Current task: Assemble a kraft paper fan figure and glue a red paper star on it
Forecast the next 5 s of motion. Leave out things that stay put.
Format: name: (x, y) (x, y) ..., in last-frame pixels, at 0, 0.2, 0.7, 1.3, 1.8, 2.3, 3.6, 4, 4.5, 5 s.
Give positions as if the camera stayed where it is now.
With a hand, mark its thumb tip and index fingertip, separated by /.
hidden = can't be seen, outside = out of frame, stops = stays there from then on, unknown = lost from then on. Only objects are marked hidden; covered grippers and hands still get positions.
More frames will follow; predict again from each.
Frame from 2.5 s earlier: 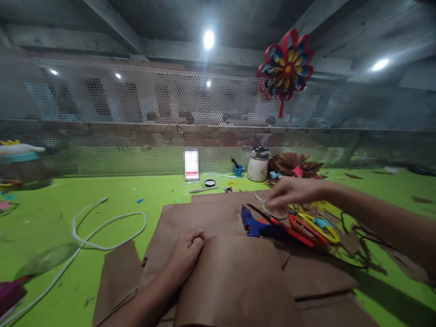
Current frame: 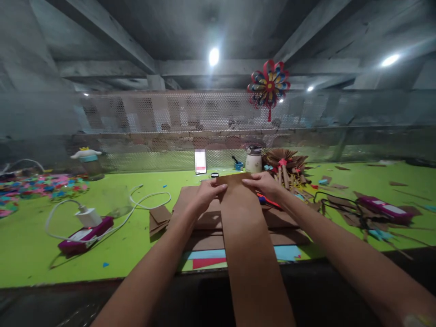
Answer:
long kraft paper strip: (248, 245) (245, 240) (249, 235) (247, 235) (247, 240) (249, 240) (250, 242) (250, 243) (251, 238) (255, 244)
left hand: (229, 186)/(230, 184) (227, 187)/(230, 181) (229, 193)/(234, 188) (226, 197)/(233, 191) (232, 196)/(232, 206) (233, 197)/(229, 203) (235, 203)/(232, 206) (238, 203)/(233, 210) (236, 200)/(232, 206) (237, 198)/(234, 204)
right hand: (244, 184)/(240, 185) (238, 186)/(234, 185) (241, 191)/(237, 189) (244, 192)/(239, 189) (242, 197)/(236, 195) (244, 196)/(237, 192) (241, 200)/(243, 203) (241, 200)/(242, 203) (245, 188)/(246, 192) (239, 196)/(242, 199)

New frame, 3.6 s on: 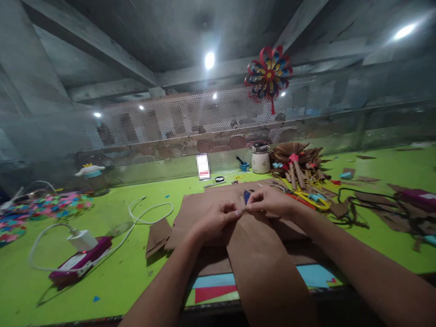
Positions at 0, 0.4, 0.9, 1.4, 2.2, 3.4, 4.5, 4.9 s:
long kraft paper strip: (264, 263) (264, 264) (266, 258) (272, 267) (291, 260) (281, 256) (278, 260) (278, 262)
left hand: (242, 213)/(239, 216) (245, 213)/(240, 221) (242, 209)/(239, 216) (243, 207)/(241, 214) (242, 212)/(239, 218) (243, 203)/(241, 211) (246, 207)/(240, 219) (241, 209)/(238, 220)
right hand: (248, 210)/(252, 212) (248, 209)/(251, 212) (252, 194)/(253, 198) (245, 205)/(250, 207) (250, 191)/(253, 196) (247, 197)/(249, 198) (249, 197)/(256, 204) (250, 197)/(255, 203)

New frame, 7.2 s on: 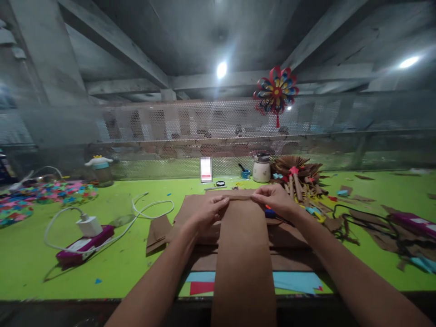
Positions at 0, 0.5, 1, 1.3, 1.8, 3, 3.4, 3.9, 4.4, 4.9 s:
long kraft paper strip: (244, 257) (238, 260) (251, 262) (255, 257) (260, 254) (263, 264) (259, 257) (264, 260) (267, 265) (268, 264)
left hand: (230, 200)/(231, 204) (233, 205)/(237, 206) (241, 208)/(246, 218) (244, 210)/(246, 211) (224, 191)/(233, 199) (238, 207)/(239, 204) (241, 199)/(247, 210) (247, 212)/(247, 222) (246, 216)/(248, 225) (244, 214)/(246, 221)
right hand: (252, 198)/(256, 204) (255, 212)/(244, 201) (265, 211)/(257, 213) (257, 214)/(250, 210) (251, 205)/(248, 209) (258, 204)/(253, 201) (258, 206)/(253, 203) (258, 208)/(251, 208) (258, 218)/(253, 216) (254, 212)/(253, 214)

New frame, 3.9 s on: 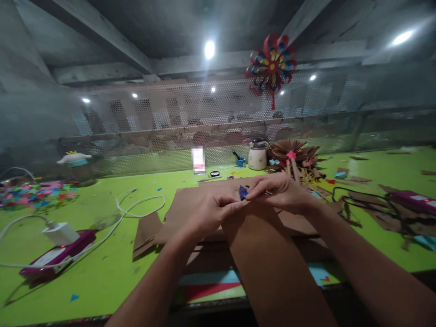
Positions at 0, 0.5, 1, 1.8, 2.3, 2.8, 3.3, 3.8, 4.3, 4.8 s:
long kraft paper strip: (267, 261) (270, 264) (271, 263) (276, 265) (288, 267) (283, 263) (266, 256) (279, 268) (268, 292) (256, 276)
left hand: (245, 205)/(246, 216) (244, 210)/(246, 220) (241, 207)/(244, 215) (247, 208)/(242, 222) (243, 207)/(242, 221) (239, 202)/(240, 212) (223, 190)/(225, 188) (248, 197)/(253, 201) (230, 190)/(231, 185) (233, 204)/(231, 209)
right hand: (257, 200)/(249, 201) (258, 211)/(251, 209) (252, 205)/(251, 206) (250, 203)/(249, 204) (254, 199)/(253, 197) (257, 187)/(252, 188) (253, 180)/(244, 176) (254, 175)/(250, 181) (245, 194)/(250, 196) (246, 200)/(242, 199)

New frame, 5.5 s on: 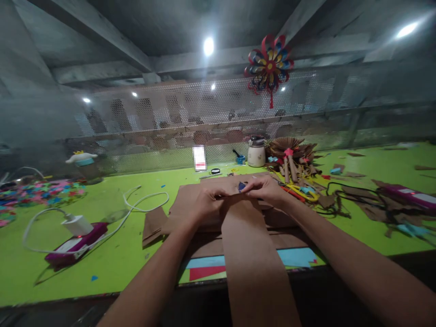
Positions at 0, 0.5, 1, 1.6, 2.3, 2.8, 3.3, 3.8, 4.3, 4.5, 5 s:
long kraft paper strip: (252, 256) (253, 260) (255, 256) (256, 255) (258, 259) (262, 264) (263, 263) (258, 259) (260, 246) (264, 253) (253, 264)
left hand: (229, 200)/(235, 200) (237, 200)/(239, 209) (239, 202)/(240, 211) (239, 200)/(240, 209) (238, 202)/(234, 212) (235, 205)/(226, 215) (230, 205)/(224, 214) (229, 202)/(222, 211) (232, 194)/(231, 203) (242, 202)/(246, 199) (233, 197)/(233, 196)
right hand: (247, 195)/(242, 194) (245, 198)/(241, 199) (256, 201)/(241, 188) (247, 200)/(248, 201) (244, 201)/(243, 203) (245, 200)/(245, 203) (251, 194)/(251, 198) (253, 195)/(253, 198) (252, 198)/(235, 183) (249, 195)/(243, 196) (235, 198)/(244, 201)

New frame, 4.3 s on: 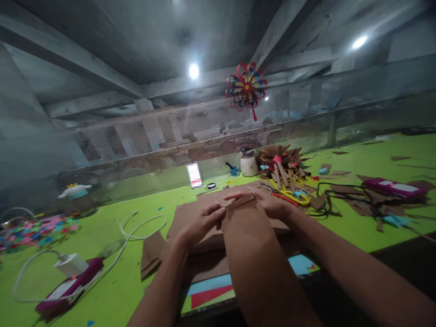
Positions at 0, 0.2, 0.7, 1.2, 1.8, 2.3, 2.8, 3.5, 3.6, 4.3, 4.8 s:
long kraft paper strip: (258, 259) (262, 266) (254, 280) (251, 281) (247, 269) (250, 270) (251, 272) (252, 267) (253, 268) (262, 275) (261, 278)
left hand: (226, 210)/(227, 219) (236, 216)/(241, 212) (226, 213)/(228, 211) (225, 213)/(228, 211) (227, 207)/(228, 220) (232, 218)/(232, 226) (232, 218)/(231, 225) (231, 218)/(232, 230) (231, 219)/(231, 228) (231, 221)/(228, 226) (225, 220)/(222, 229)
right hand: (244, 211)/(228, 199) (241, 209)/(236, 210) (229, 213)/(238, 215) (242, 208)/(236, 205) (241, 211)/(236, 211) (242, 213)/(235, 213) (235, 217)/(239, 219) (238, 216)/(239, 218) (238, 215)/(240, 218) (238, 212)/(239, 215) (242, 209)/(245, 213)

